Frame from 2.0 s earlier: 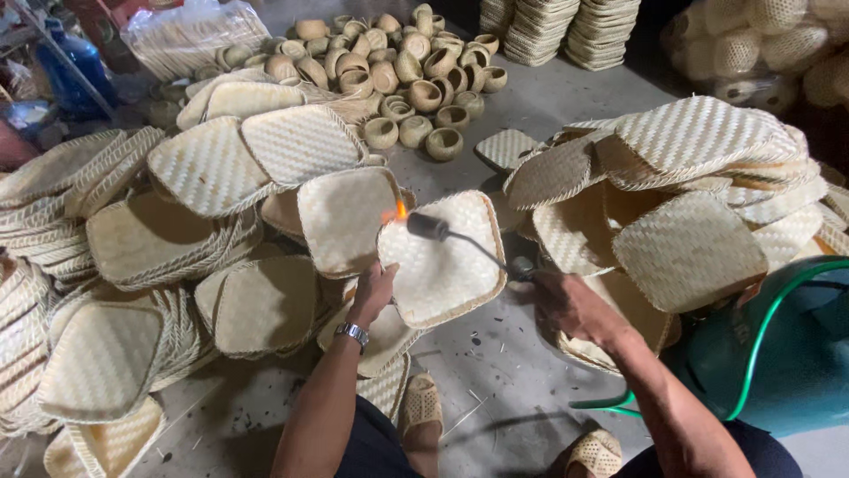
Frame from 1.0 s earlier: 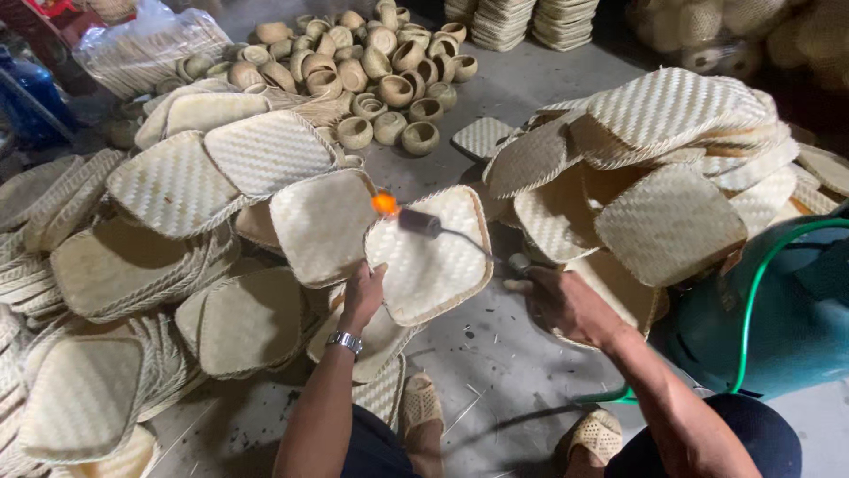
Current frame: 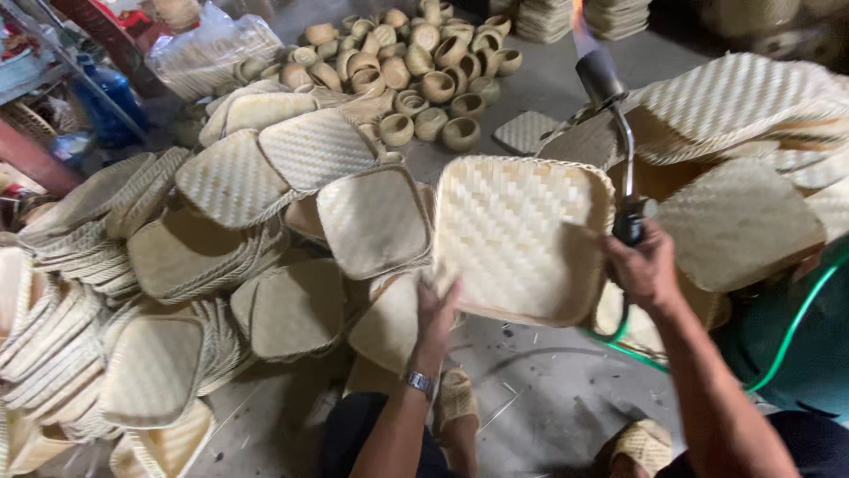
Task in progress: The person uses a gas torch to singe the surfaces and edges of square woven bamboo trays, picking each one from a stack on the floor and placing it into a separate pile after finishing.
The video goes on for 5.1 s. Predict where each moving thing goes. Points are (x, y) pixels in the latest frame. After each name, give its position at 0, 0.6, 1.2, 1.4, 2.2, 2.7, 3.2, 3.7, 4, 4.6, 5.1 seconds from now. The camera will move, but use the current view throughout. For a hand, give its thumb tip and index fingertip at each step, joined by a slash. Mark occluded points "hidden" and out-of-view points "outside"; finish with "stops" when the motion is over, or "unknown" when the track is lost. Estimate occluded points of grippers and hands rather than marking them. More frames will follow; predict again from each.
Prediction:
gas torch with green hose: (629, 159) (603, 186) (525, 275) (535, 282) (536, 261) (555, 213) (513, 210) (561, 182) (558, 185) (533, 239) (532, 251)
square woven bamboo tray: (521, 240) (508, 265) (420, 190) (406, 187) (396, 197) (401, 206) (425, 229) (458, 247) (479, 269) (478, 292) (441, 245)
left hand: (451, 279)/(431, 262) (411, 266)/(413, 232) (353, 237)/(344, 222) (334, 242)/(337, 228) (320, 245)/(326, 232) (321, 247)/(327, 239) (349, 241)/(350, 237) (367, 233)/(369, 232) (388, 237)/(394, 236) (482, 228)/(483, 235) (408, 243)/(416, 257)
right hand: (601, 240)/(608, 240) (601, 251)/(618, 264) (569, 330)/(566, 328) (584, 328)/(576, 318) (590, 295)/(585, 290) (583, 246)/(607, 276) (550, 245)/(565, 271) (553, 244)/(570, 247) (547, 264)/(559, 263) (521, 312)/(537, 302) (568, 295)/(576, 319)

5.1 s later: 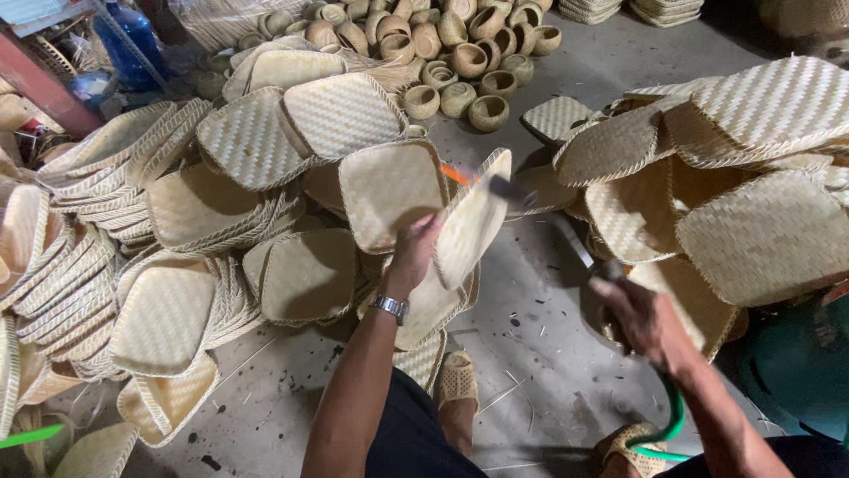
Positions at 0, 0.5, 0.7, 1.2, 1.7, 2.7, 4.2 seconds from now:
gas torch with green hose: (570, 236) (574, 211) (581, 209) (623, 164) (636, 132) (542, 227) (557, 187)
square woven bamboo tray: (472, 219) (464, 211) (459, 203) (467, 190) (513, 198) (478, 204) (437, 183)
left hand: (439, 214)/(445, 228) (407, 217)/(423, 214) (389, 214)/(402, 209) (377, 211)/(393, 190) (393, 222)/(403, 206) (416, 215)/(425, 227) (374, 211)/(387, 205)
right hand: (604, 286)/(606, 311) (601, 258)/(611, 285) (609, 255)/(616, 287) (598, 231)/(602, 237) (600, 200)/(606, 207) (576, 289)/(588, 299) (589, 241)/(592, 241)

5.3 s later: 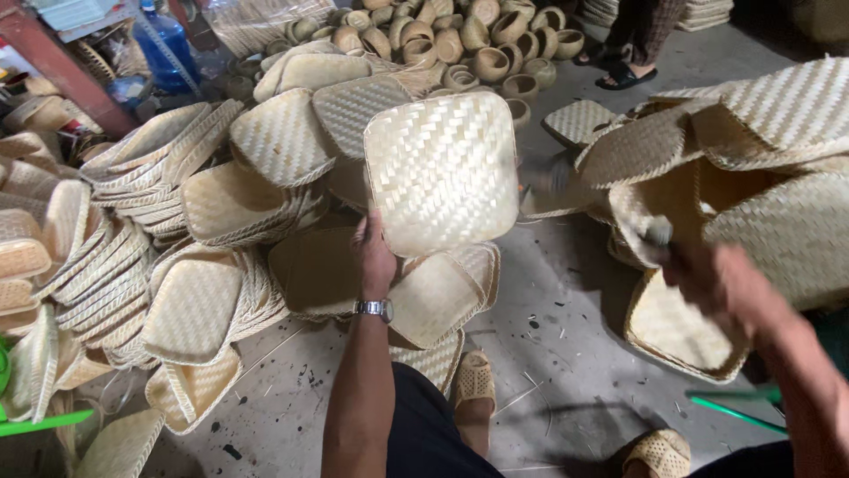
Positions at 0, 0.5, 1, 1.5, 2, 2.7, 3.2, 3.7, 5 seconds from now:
gas torch with green hose: (613, 210) (593, 248) (606, 210) (616, 232) (668, 166) (687, 167) (629, 266) (676, 227) outside
square woven bamboo tray: (442, 173) (440, 165) (459, 198) (451, 183) (536, 231) (549, 263) (480, 202) (517, 214) outside
left hand: (375, 218)/(384, 208) (372, 209)/(386, 208) (393, 222)/(399, 215) (428, 220)/(434, 212) (559, 311)/(554, 291) (469, 243)/(481, 235) (420, 220)/(426, 210) (456, 229)/(452, 217) (698, 216)/(705, 187)
right hand: (661, 264)/(660, 272) (661, 284)/(645, 303) (630, 256)/(640, 276) (622, 285)/(639, 308) (619, 242)/(625, 246) (675, 239)/(679, 252) (660, 329)/(659, 334) (701, 283)/(699, 295) outside

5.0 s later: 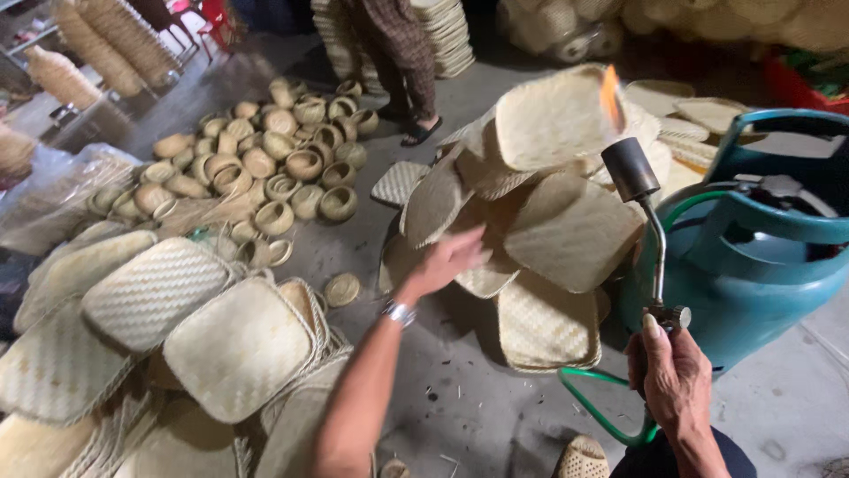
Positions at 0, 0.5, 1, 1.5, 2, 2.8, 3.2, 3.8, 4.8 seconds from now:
gas torch with green hose: (659, 246) (581, 244) (521, 243) (491, 260) (407, 346) (364, 285) (407, 285) (442, 244) (447, 239)
square woven bamboo tray: (557, 117) (503, 376) stops
square woven bamboo tray: (239, 348) (239, 348) (236, 345) (232, 303) (250, 289) (288, 303) (287, 301) (312, 296) (371, 384)
left hand: (473, 259)/(474, 227) (303, 387)/(295, 384) (210, 387)/(214, 387) (177, 345)/(179, 338) (194, 340)/(193, 320) (223, 338)/(227, 319) (221, 340)/(227, 321) (241, 351)/(236, 329) (286, 339)/(300, 317)
right hand: (653, 322)/(638, 334) (560, 313)/(556, 327) (533, 306)/(533, 323) (510, 313)/(516, 337) (447, 383)/(461, 384) (388, 313)/(411, 332) (432, 325)/(453, 348) (420, 314)/(433, 324) (456, 330)/(470, 323)

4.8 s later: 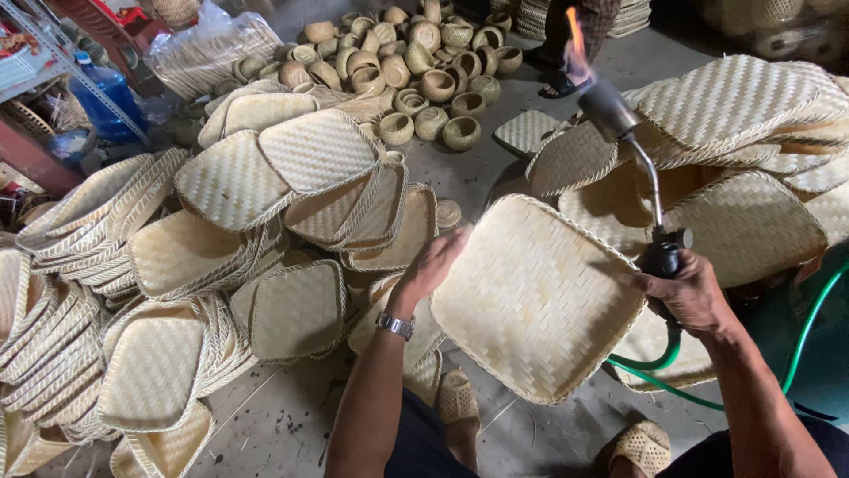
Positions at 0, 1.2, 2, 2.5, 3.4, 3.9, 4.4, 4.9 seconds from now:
gas torch with green hose: (654, 186) (553, 258) (571, 226) (556, 189) (553, 216) (551, 250) (544, 231) (555, 216)
square woven bamboo tray: (536, 297) (419, 184) (420, 197) (459, 229) (492, 286) (475, 232) (460, 211) (453, 205)
left hand: (460, 235)/(464, 223) (358, 224)/(356, 212) (358, 223)/(357, 215) (385, 226)/(387, 218) (530, 262)/(513, 258) (438, 234)/(442, 232) (395, 234)/(406, 223) (385, 235)/(392, 222)
right hand: (629, 278)/(643, 276) (584, 314)/(593, 320) (604, 268)/(614, 278) (577, 247)/(591, 255) (535, 290)/(552, 270) (578, 289)/(578, 321) (584, 273)/(584, 306) (587, 261)/(586, 293)

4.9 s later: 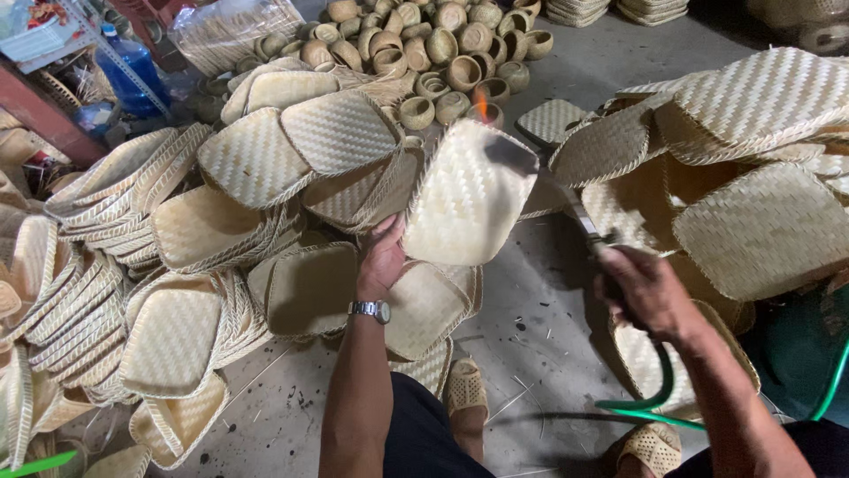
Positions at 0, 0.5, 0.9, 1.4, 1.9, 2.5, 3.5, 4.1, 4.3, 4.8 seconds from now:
gas torch with green hose: (576, 206) (542, 216) (562, 185) (530, 217) (524, 254) (576, 181) (585, 203) (647, 133) (666, 142) (536, 240)
square woven bamboo tray: (470, 193) (458, 172) (456, 185) (451, 171) (408, 156) (406, 156) (435, 162) (534, 208) (536, 255) (477, 203)
left hand: (400, 221)/(408, 208) (399, 216)/(406, 201) (384, 224)/(389, 210) (390, 222)/(395, 208) (365, 213)/(367, 201) (343, 218)/(348, 203) (401, 214)/(404, 201) (532, 275)/(525, 253) (445, 223)/(433, 222) (414, 213)/(415, 202)
right hand: (608, 253)/(604, 286) (566, 262)/(575, 292) (595, 226)/(601, 261) (574, 254)/(585, 282) (591, 286)/(574, 283) (612, 214)/(623, 239) (604, 250)/(612, 267) (600, 216)/(612, 219) (623, 227)/(633, 230) (580, 289)/(572, 285)

